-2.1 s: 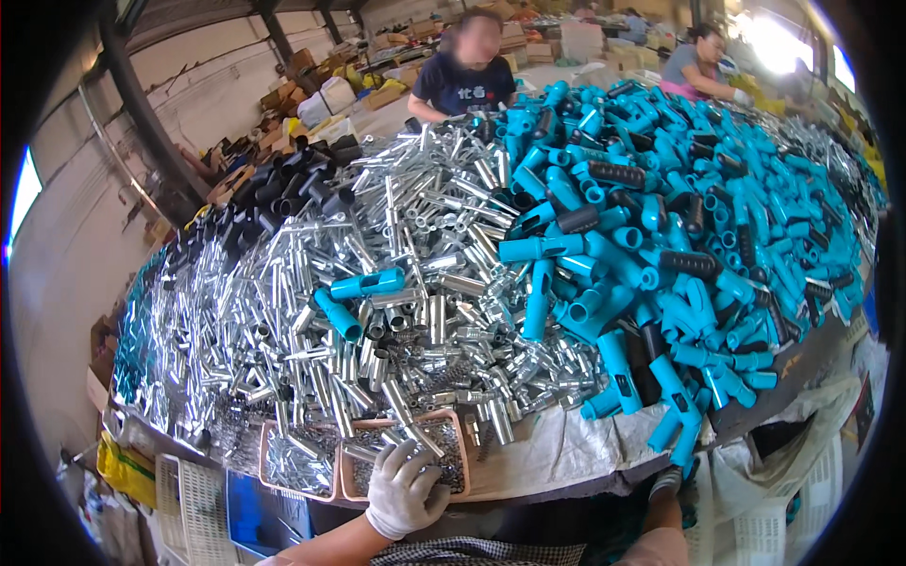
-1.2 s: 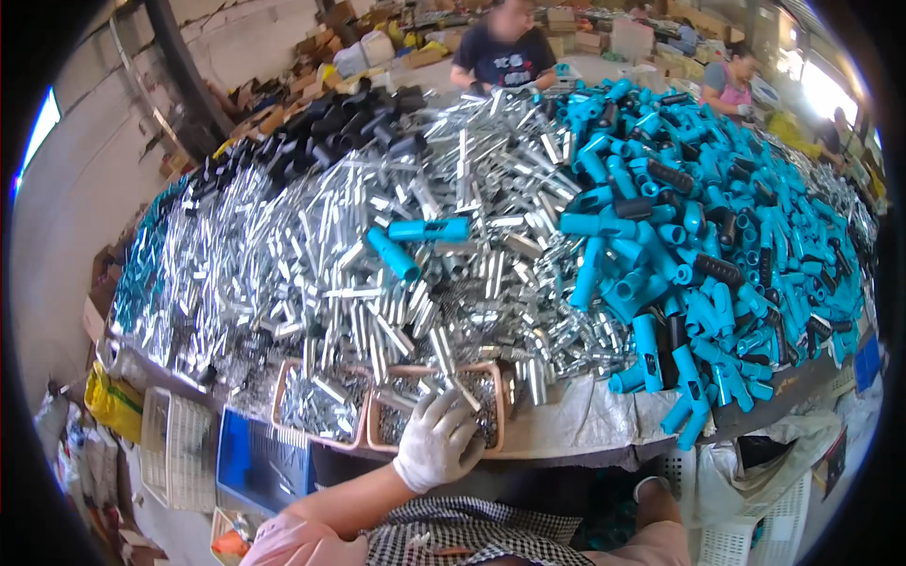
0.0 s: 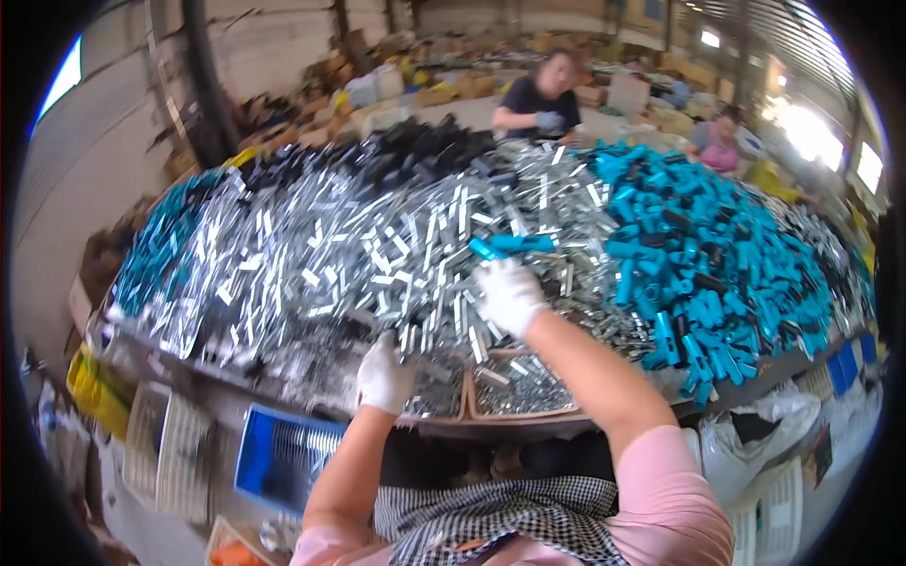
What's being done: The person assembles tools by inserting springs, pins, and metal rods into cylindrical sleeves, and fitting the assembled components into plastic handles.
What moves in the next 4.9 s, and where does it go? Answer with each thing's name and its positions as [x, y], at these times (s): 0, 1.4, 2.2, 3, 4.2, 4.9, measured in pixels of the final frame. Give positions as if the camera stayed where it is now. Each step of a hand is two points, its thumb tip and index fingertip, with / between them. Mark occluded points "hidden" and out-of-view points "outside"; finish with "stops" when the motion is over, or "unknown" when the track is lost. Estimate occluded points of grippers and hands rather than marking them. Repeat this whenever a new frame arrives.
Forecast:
cylindrical metal sleeve: hidden hidden [549, 395] [539, 331] [519, 323] [534, 309]
left hand: [411, 356]/[392, 341] [527, 478]/[550, 466] [458, 281]/[444, 282] [459, 322]/[464, 335] [482, 350]/[472, 337] [468, 333]/[464, 325]
right hand: [482, 294]/[485, 280] [509, 486]/[515, 438] [567, 416]/[551, 416] [531, 360]/[526, 346] [508, 341]/[513, 316] [519, 329]/[521, 319]

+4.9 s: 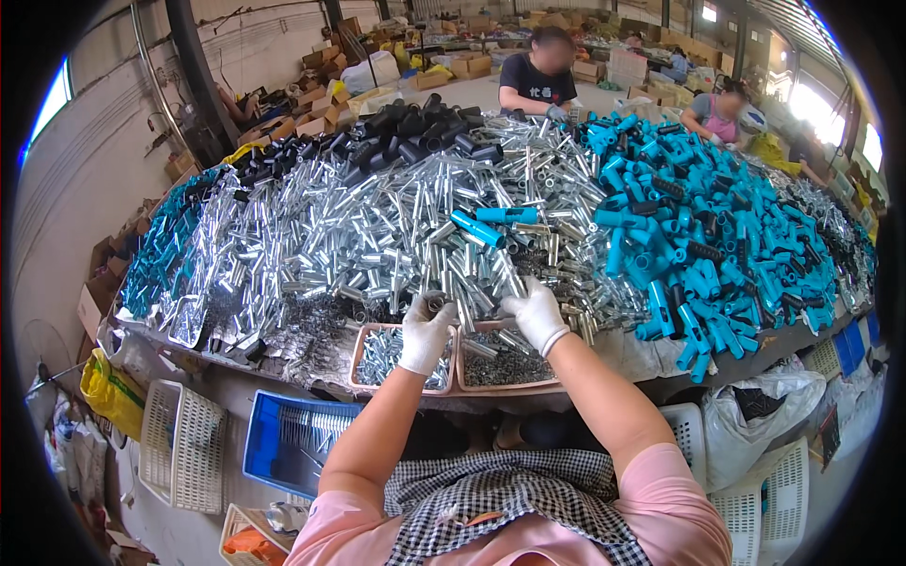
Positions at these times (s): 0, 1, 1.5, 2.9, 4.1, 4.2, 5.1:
cylindrical metal sleeve: [514, 280] [505, 278] [522, 269] [511, 340] [500, 364] [501, 374] [496, 391]
left hand: [448, 307]/[444, 300] [484, 322]/[473, 306] [487, 318]/[477, 313] [484, 392]/[481, 353] [458, 391]/[449, 379] [456, 388]/[452, 380] [459, 405]/[464, 402]
right hand: [500, 301]/[502, 291] [497, 286]/[497, 285] [499, 290]/[501, 283] [504, 358]/[499, 361] [486, 389]/[495, 371] [486, 392]/[493, 374] [488, 406]/[489, 389]

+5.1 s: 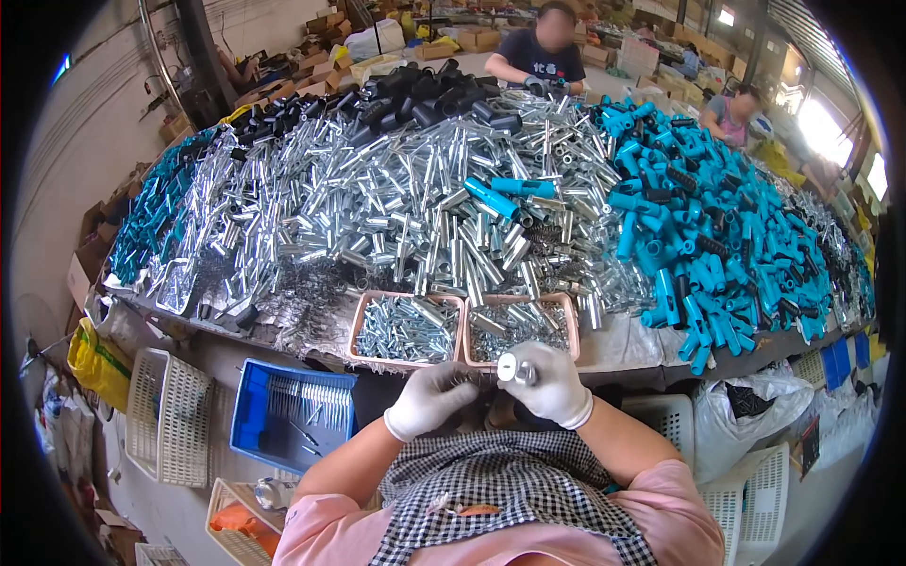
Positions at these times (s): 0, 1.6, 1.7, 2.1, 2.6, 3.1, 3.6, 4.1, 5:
cylindrical metal sleeve: [511, 369] [561, 299] [534, 322] [499, 372] [527, 400] [512, 420] [500, 419] [489, 418] [495, 406]
left hand: [471, 382]/[475, 378] [390, 291]/[380, 291] [393, 295]/[379, 288] [475, 393]/[473, 363] [509, 422]/[509, 395] [505, 426]/[506, 418] [501, 418]/[498, 428] [501, 430]/[491, 424] [310, 407]/[306, 406]
right hand: [502, 385]/[504, 367] [557, 322]/[551, 325] [547, 350]/[538, 343] [526, 384]/[519, 367] [522, 415]/[516, 386] [507, 432]/[492, 394] [509, 430]/[493, 400] [497, 433]/[480, 398] [502, 419]/[501, 411]

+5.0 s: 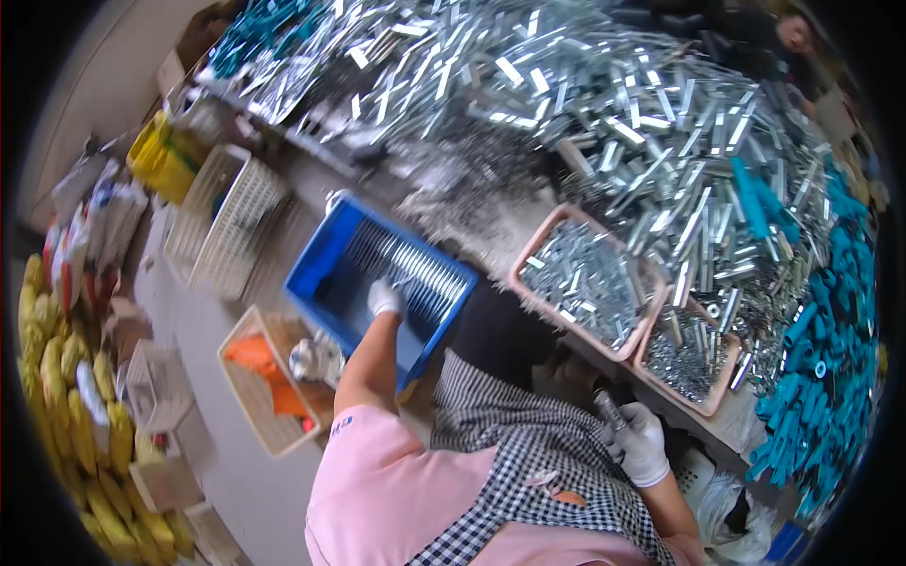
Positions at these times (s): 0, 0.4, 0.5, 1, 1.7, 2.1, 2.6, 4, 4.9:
cylindrical metal sleeve: [610, 412] [584, 418] [585, 416] [586, 408] [610, 420] [641, 434] [641, 432] [646, 437] [650, 441]
thin metal rod: hidden hidden hidden hidden [512, 324] [611, 374] [615, 387] [620, 397] [633, 415]
left hand: [392, 286]/[387, 282] [374, 255]/[372, 260] [384, 252]/[382, 258] [386, 251]/[379, 251] [500, 300]/[496, 278] [604, 347]/[598, 338] [616, 372]/[610, 364] [614, 371]/[616, 377] [633, 388]/[632, 399]
right hand: [610, 431]/[611, 419] [583, 437]/[589, 416] [583, 436]/[590, 414] [582, 432]/[590, 409] [607, 440]/[619, 422] [633, 455]/[647, 441] [635, 449]/[650, 439] [640, 456]/[659, 448] [646, 458]/[665, 454]

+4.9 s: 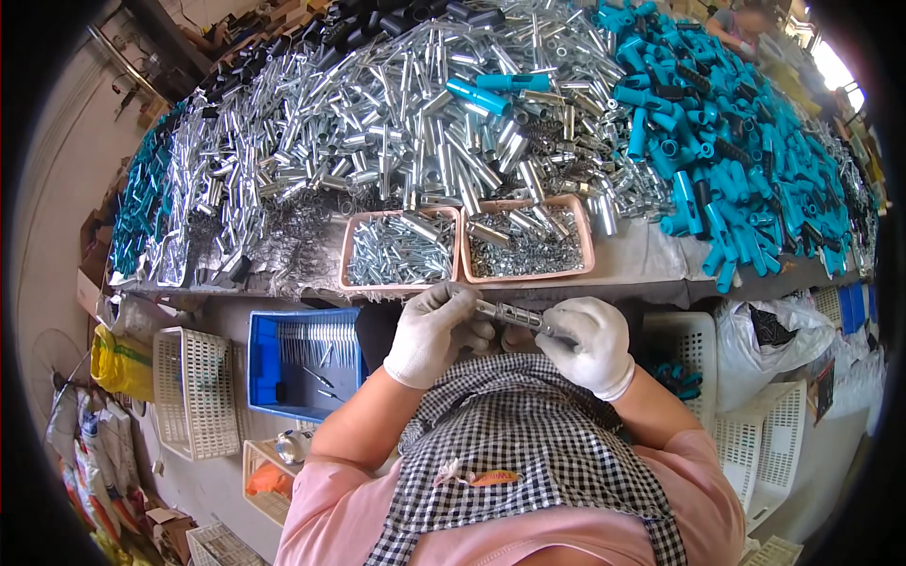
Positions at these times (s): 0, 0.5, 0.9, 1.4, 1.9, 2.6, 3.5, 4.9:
cylindrical metal sleeve: [525, 320] [519, 317] [551, 312] [621, 274] [626, 269] [611, 231] [537, 345] hidden
teal plastic handle: [641, 98] [641, 98] [641, 98] [641, 98] [641, 98] [658, 101] [477, 343] [522, 315]
left hand: [458, 286]/[470, 295] [481, 296]/[498, 299] [510, 285]/[521, 285] [722, 308]/[752, 216] [764, 298]/[774, 260] [635, 105]/[642, 89] [454, 345]/[460, 332] [428, 259]/[430, 253]
right hand: [542, 337]/[548, 321] [537, 339]/[542, 318] [555, 337]/[566, 310] [625, 312]/[628, 300] [630, 291]/[636, 276] [613, 249]/[614, 235] [517, 366]/[522, 340] [528, 339]/[534, 326]

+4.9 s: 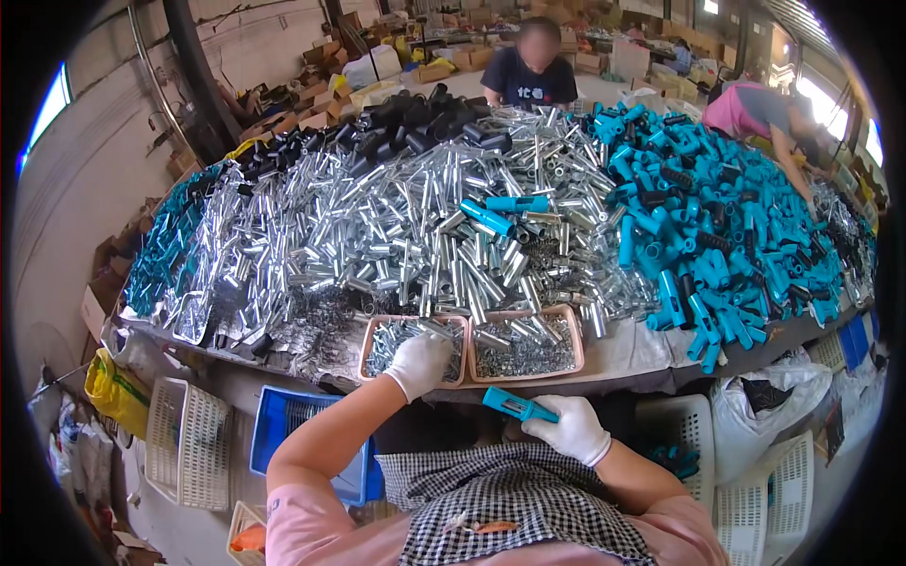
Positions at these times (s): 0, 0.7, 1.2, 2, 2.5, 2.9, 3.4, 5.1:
teal plastic handle: [520, 408] [520, 408] [529, 407] [515, 442] [521, 437] [524, 423] [533, 397] [534, 433]
left hand: [438, 360]/[440, 354] [494, 406]/[494, 401] [502, 405]/[500, 400] [499, 460]/[500, 421] [510, 454]/[519, 422] [477, 366]/[474, 364] [485, 361]/[482, 359] [502, 441]/[518, 422]
right hand: [524, 428]/[530, 417] [515, 430]/[522, 407] [519, 429]/[526, 404] [525, 458]/[523, 435] [535, 458]/[528, 428] [545, 449]/[543, 416] [552, 427]/[552, 393] [542, 456]/[535, 408]

